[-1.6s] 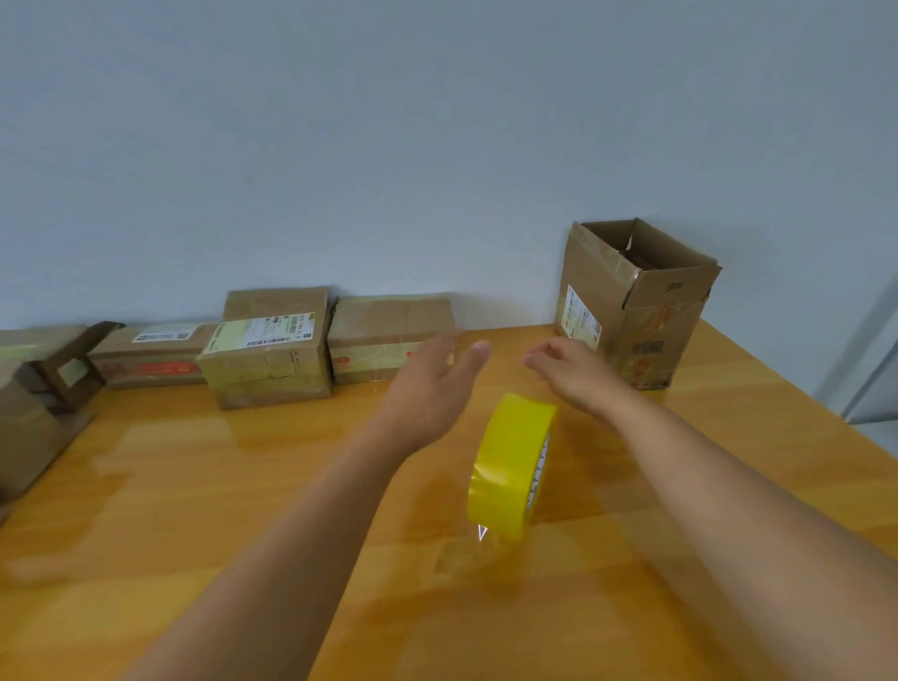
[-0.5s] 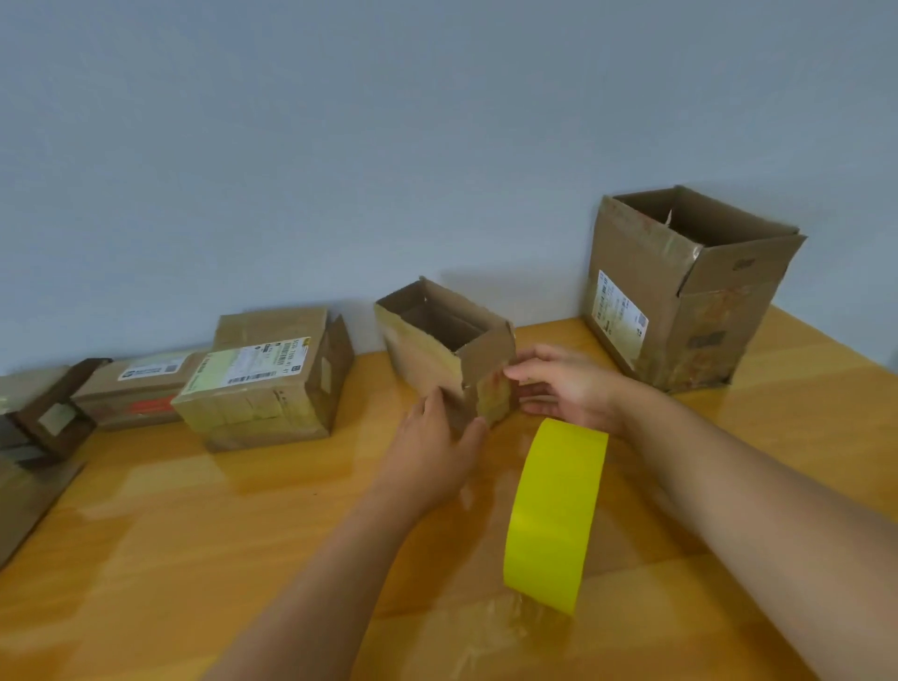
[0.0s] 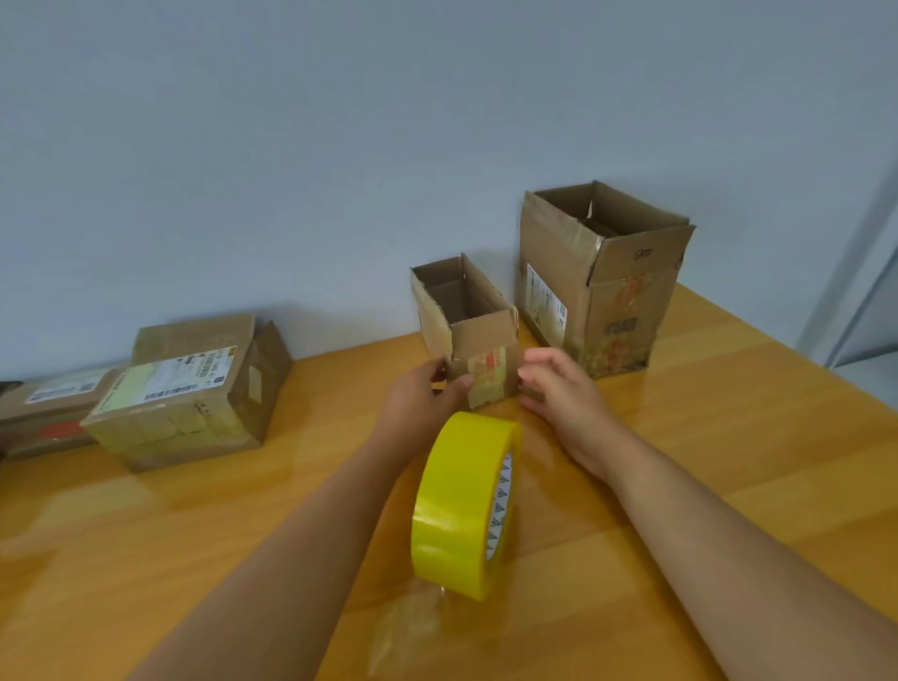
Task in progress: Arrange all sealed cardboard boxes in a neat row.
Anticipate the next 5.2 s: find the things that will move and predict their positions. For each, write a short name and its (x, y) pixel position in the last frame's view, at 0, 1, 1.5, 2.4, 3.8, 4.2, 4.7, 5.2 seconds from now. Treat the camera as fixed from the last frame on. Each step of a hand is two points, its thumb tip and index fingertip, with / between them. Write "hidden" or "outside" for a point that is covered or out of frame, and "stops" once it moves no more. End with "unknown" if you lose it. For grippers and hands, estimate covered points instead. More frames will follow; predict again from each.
narrow cardboard box with yellow and red label: (467, 333) (500, 317) stops
cardboard box with diamond sticker and shipping label: (189, 393) (189, 393) (194, 382) (388, 355) (407, 329) stops
cardboard box marked 10 with red and white tape: hidden hidden outside outside outside outside outside (169, 525)
left hand: (470, 374)/(456, 361) (375, 363)/(361, 341) (245, 394)/(191, 366) (391, 409)/(357, 379) (121, 514)/(105, 470) outside outside outside/(49, 644)
right hand: (521, 369)/(513, 357) (505, 393)/(494, 393) (478, 391)/(455, 396) (457, 335)/(431, 352) (102, 516)/(139, 464) outside outside outside/(121, 617)

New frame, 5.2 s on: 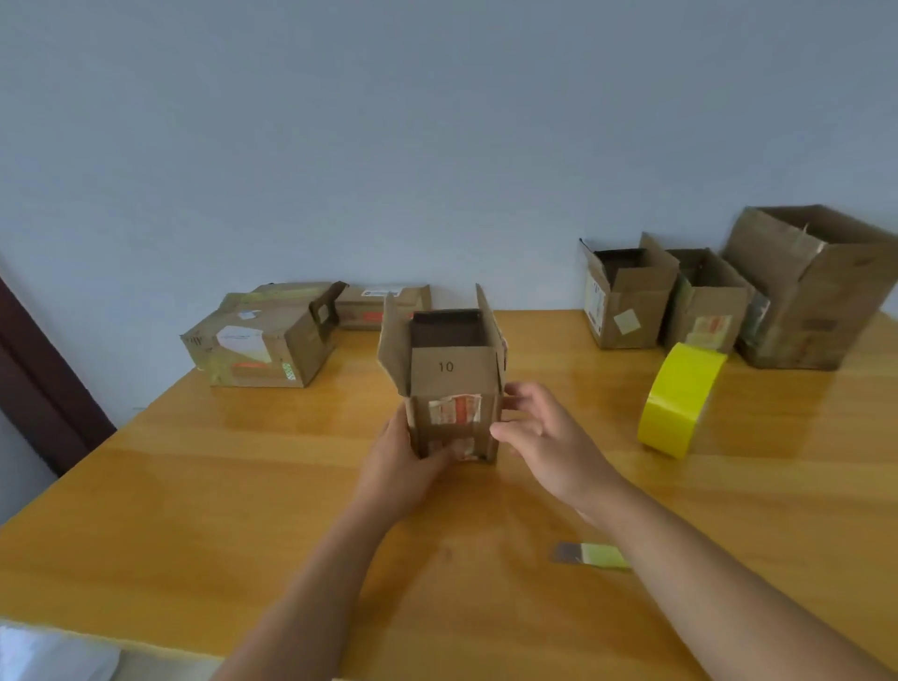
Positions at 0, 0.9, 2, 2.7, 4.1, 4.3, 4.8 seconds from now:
cardboard box marked 10 with red and white tape: (449, 382) (526, 306) (540, 294) stops
plain cardboard box with clear yellowish tape: (260, 341) (260, 341) (260, 341) (270, 342) (464, 310) stops
left hand: (460, 442)/(431, 402) (539, 342)/(512, 321) (321, 351)/(298, 321) (300, 370)/(259, 344) (445, 351)/(435, 327) (431, 348)/(423, 321) (395, 330)/(381, 286)
right hand: (487, 420)/(493, 386) (535, 402)/(568, 378) (421, 406)/(436, 365) (394, 400)/(411, 383) (467, 353)/(489, 330) (446, 362)/(462, 347) (418, 383)/(426, 369)

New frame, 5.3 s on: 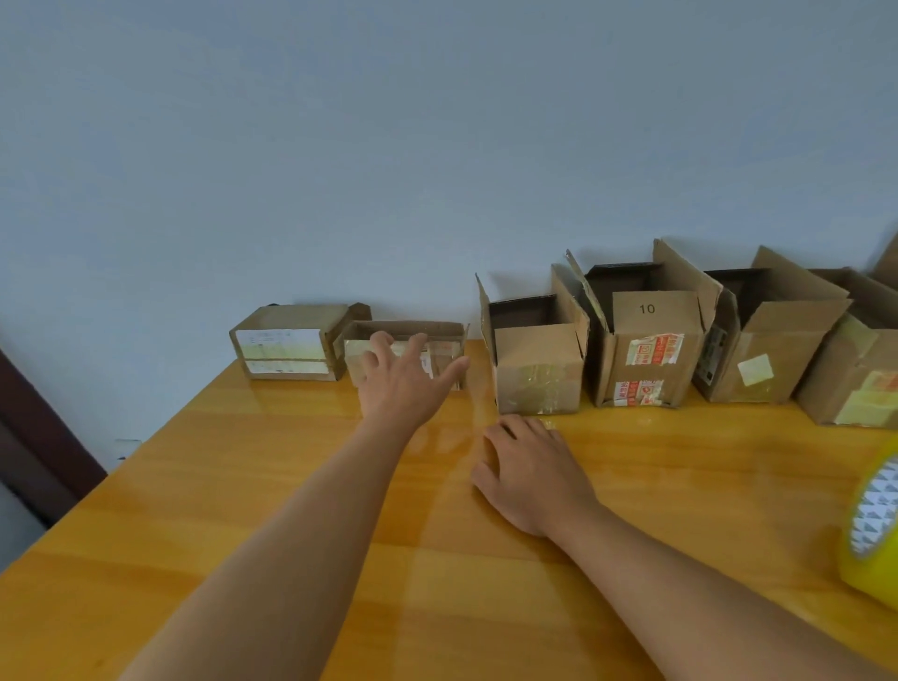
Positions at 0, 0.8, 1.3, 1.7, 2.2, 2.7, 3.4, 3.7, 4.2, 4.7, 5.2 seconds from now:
small slim cardboard box with red tape: (406, 352) (451, 371) stops
cardboard box with tabbed flaps and white labels: (296, 341) (296, 341) (296, 341) (296, 338) (345, 354) (374, 361) (383, 355) (383, 353) (342, 441) (431, 647) outside
left hand: (464, 356)/(420, 328) (439, 394)/(439, 355) (380, 349)/(358, 319) (340, 346)/(306, 316) (369, 372)/(337, 340) (350, 414)/(312, 377) (411, 377)/(323, 354) (413, 376)/(312, 339) (370, 452)/(258, 401) outside/(315, 586) (393, 571)/(372, 603)
right hand: (475, 453)/(480, 429) (478, 454)/(487, 437) (477, 453)/(485, 433) (476, 449)/(483, 425) (481, 450)/(490, 434) (485, 449)/(490, 436) (481, 448)/(488, 430) (481, 446)/(487, 427) (464, 457)/(464, 454) (448, 605)/(460, 568) (447, 666)/(480, 593)

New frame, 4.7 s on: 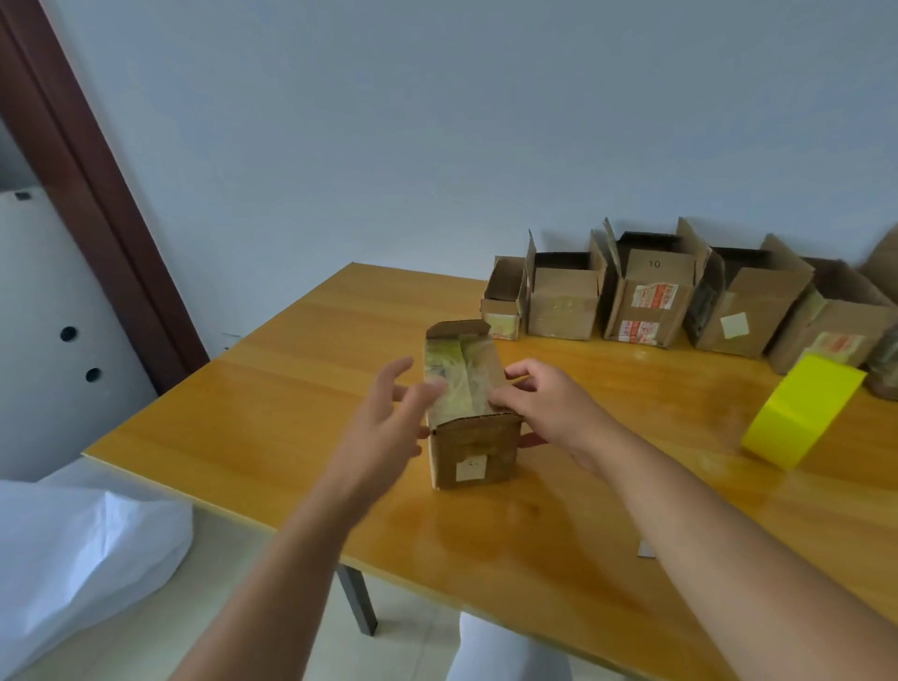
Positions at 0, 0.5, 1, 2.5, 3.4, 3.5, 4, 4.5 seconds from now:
cardboard box with tabbed flaps and white labels: (469, 407) (478, 418) (471, 420) (412, 311) (449, 272) stops
roll of yellow packing tape: (803, 410) (803, 410) (803, 410) (803, 410) (803, 410) (803, 410) (803, 410) (782, 432)
left hand: (450, 376)/(416, 355) (456, 358)/(439, 381) (421, 354)/(443, 381) (442, 350)/(362, 327) (464, 305)/(404, 289) (458, 308)/(402, 293) (569, 337)/(539, 311) (739, 452)/(733, 421)
right hand: (482, 383)/(490, 377) (479, 400)/(500, 391) (494, 365)/(495, 387) (459, 330)/(451, 350) (498, 369)/(514, 358) (499, 370)/(516, 365) (642, 380)/(649, 361) (751, 403)/(753, 379)

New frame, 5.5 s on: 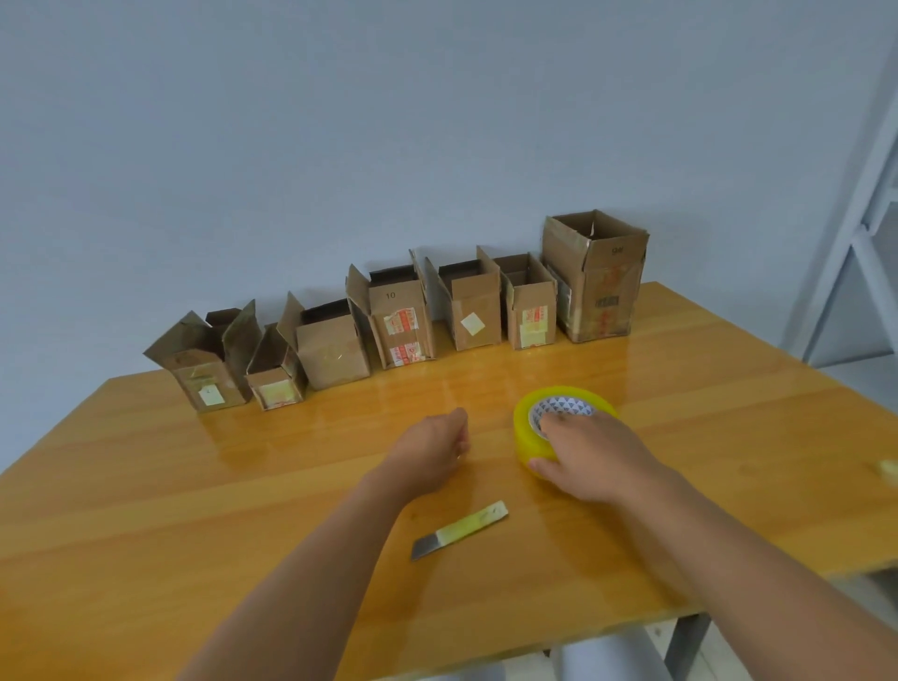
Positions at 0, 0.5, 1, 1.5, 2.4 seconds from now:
roll of yellow packing tape: (564, 425) (707, 436) (696, 447) stops
utility blade with yellow wrapped handle: (460, 529) (460, 529) (460, 529) (451, 517) (581, 470)
left hand: (459, 439)/(460, 442) (573, 443)/(580, 431) (519, 437)/(523, 421) (426, 443)/(425, 433) (424, 451)/(421, 441)
right hand: (526, 452)/(540, 430) (653, 467)/(676, 452) (531, 498)/(531, 484) (474, 511)/(475, 514) (593, 501)/(593, 506)

